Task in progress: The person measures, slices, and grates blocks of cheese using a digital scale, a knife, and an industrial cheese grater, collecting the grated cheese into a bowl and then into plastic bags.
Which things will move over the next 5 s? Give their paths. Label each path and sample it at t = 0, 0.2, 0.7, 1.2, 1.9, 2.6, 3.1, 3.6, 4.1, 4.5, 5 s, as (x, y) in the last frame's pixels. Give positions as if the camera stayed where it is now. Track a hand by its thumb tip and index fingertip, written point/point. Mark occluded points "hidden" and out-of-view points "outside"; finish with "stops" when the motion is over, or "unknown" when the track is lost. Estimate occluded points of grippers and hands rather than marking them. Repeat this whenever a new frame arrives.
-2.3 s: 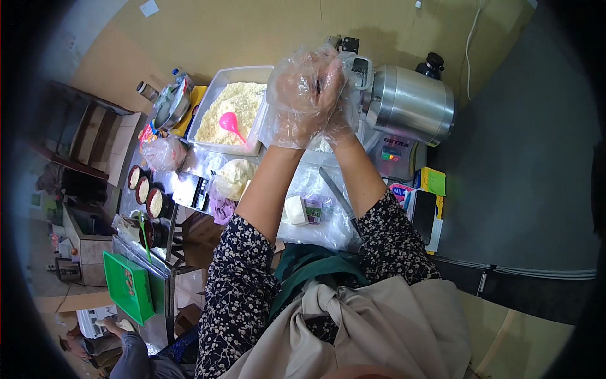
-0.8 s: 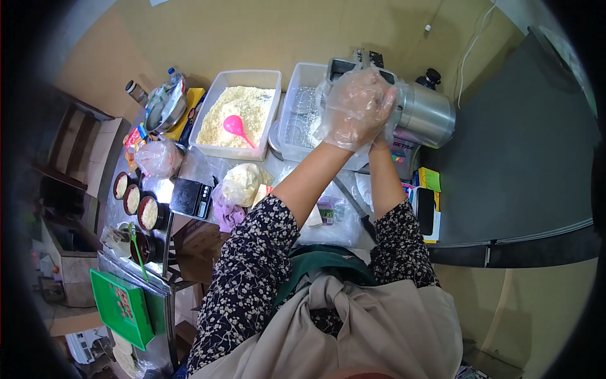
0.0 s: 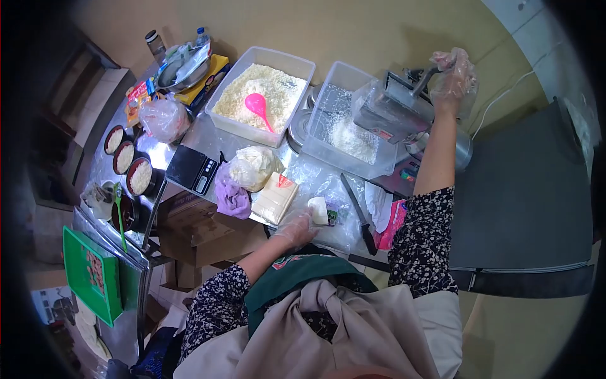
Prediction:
metal grater press lever: (419, 87) (422, 85) (408, 92) (405, 90) (414, 91) (421, 83) (404, 89) (405, 90) (412, 92) (423, 82) (436, 50)
left hand: (316, 229)/(310, 209) (313, 235)/(306, 205) stops
right hand: (461, 50)/(447, 60) (464, 43)/(451, 53) (443, 90)/(425, 94) (429, 108)/(411, 103) (463, 65)/(443, 62) (470, 35)/(458, 41) (430, 106)/(413, 107) (435, 100)/(419, 103) (464, 66)/(443, 67) (471, 33)/(456, 35) (455, 23)/(456, 22)

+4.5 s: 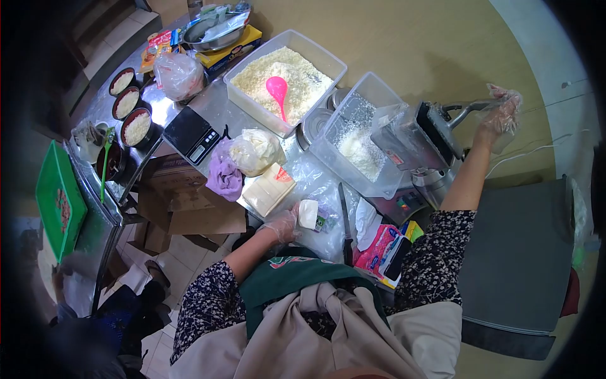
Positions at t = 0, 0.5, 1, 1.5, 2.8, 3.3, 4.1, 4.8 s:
metal grater press lever: (452, 122) (469, 96) (467, 99) (467, 99) (467, 99) (467, 99) (467, 99) (466, 94)
black-handled knife: (346, 226) (346, 226) (348, 220) (378, 231) (464, 174) (459, 164) (379, 223) (335, 217)
right hand: (512, 97)/(497, 92) (497, 80)/(496, 78) (355, 239)/(358, 233) (398, 270)/(401, 247) (481, 209)/(484, 199) (479, 189)/(477, 189) (384, 242)/(387, 229) (501, 83)/(505, 79)

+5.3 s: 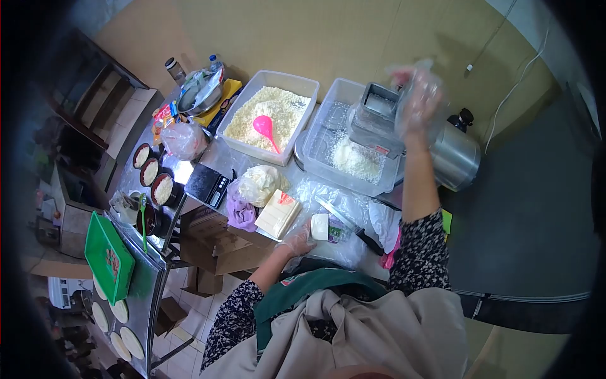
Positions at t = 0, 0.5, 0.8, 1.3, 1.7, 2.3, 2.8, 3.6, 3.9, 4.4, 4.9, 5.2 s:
metal grater press lever: (393, 98) (388, 102) (387, 102) (397, 100) (403, 86) (387, 99) (385, 100) (387, 99) (387, 97) (402, 87) (383, 100) (384, 102)
right hand: (421, 72)/(398, 73) (398, 115)/(388, 114) (398, 116)/(388, 120) (429, 56)/(416, 67) (438, 23)/(429, 37) (406, 113)/(392, 118) (400, 122)/(389, 126) (429, 78)/(411, 90) (439, 54)/(418, 67) (444, 24)/(434, 39) (406, 113)/(393, 118) (402, 123)/(387, 127)

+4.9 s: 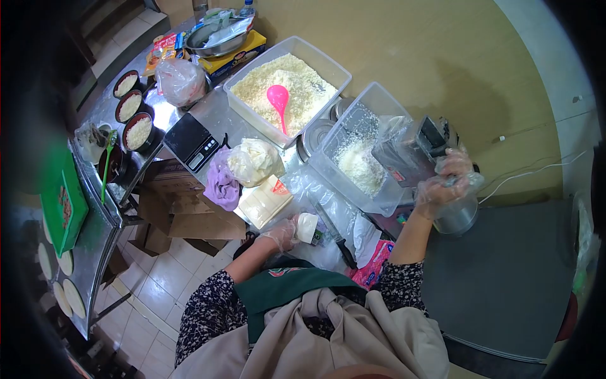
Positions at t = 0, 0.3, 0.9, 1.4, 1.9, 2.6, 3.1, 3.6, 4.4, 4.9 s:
metal grater press lever: (438, 144) (436, 145) (439, 146) (439, 148) (439, 148) (458, 142) (465, 126) (462, 126) (433, 178) hidden
small white cheese block: (307, 227) (307, 227) (307, 227) (307, 227) (307, 227) (314, 225) (448, 164) (441, 155) hidden hidden
left hand: (298, 241)/(300, 216) (300, 241)/(301, 218) (300, 240)/(302, 217) (299, 240)/(299, 219) (295, 236)/(302, 208) (315, 240)/(323, 209) (452, 188)/(453, 144) (445, 169)/(436, 131) (500, 159)/(492, 138) (492, 163)/(491, 150)
right hand: (464, 178)/(446, 171) (457, 184)/(436, 175) (490, 171)/(465, 160) (495, 166)/(470, 157) (494, 162)/(471, 155) (523, 114)/(508, 113) (519, 86)/(507, 86) (518, 85)/(506, 86) (471, 121)/(463, 112) (488, 141)/(482, 133)

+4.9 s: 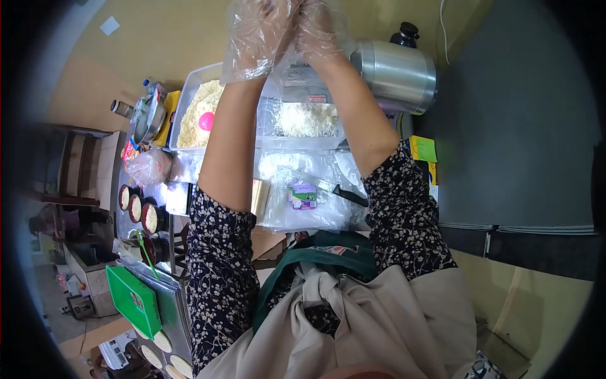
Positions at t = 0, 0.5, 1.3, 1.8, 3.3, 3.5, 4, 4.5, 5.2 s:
left hand: outside outside outside outside (309, 2)/(305, 2) (303, 6)/(299, 3) (305, 17)/(308, 5) (311, 15)/(307, 7) (311, 16)/(313, 10)
right hand: outside outside outside (291, 4)/(273, 4) unknown

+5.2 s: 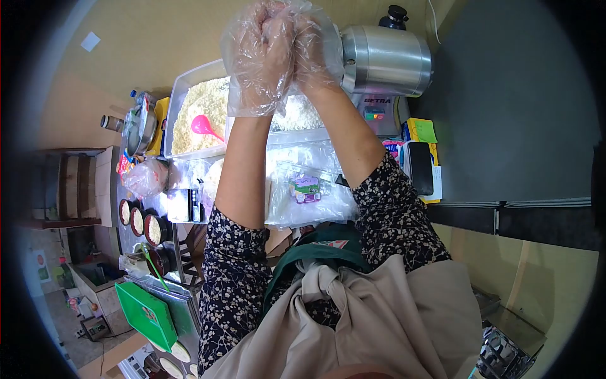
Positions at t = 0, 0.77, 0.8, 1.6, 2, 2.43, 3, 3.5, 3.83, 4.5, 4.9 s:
metal grater press lever: hidden hidden hidden hidden hidden hidden (290, 32) (290, 4) (280, 38) hidden hidden
left hand: (288, 20)/(290, 13) (290, 19)/(284, 15) (290, 20)/(284, 16) (288, 21)/(284, 19) (288, 26)/(283, 22) (286, 26)/(283, 22) (293, 35)/(274, 8) (299, 17)/outside (249, 22)/(244, 6) (284, 11)/(288, 9) (285, 13)/(290, 18)
right hand: (284, 10)/(264, 9) (282, 17)/(267, 17) (284, 16)/(267, 17) (280, 20)/(262, 24) (280, 23)/(260, 21) (278, 27)/(261, 25) outside outside outside (286, 10)/(266, 13) (283, 17)/(267, 19)

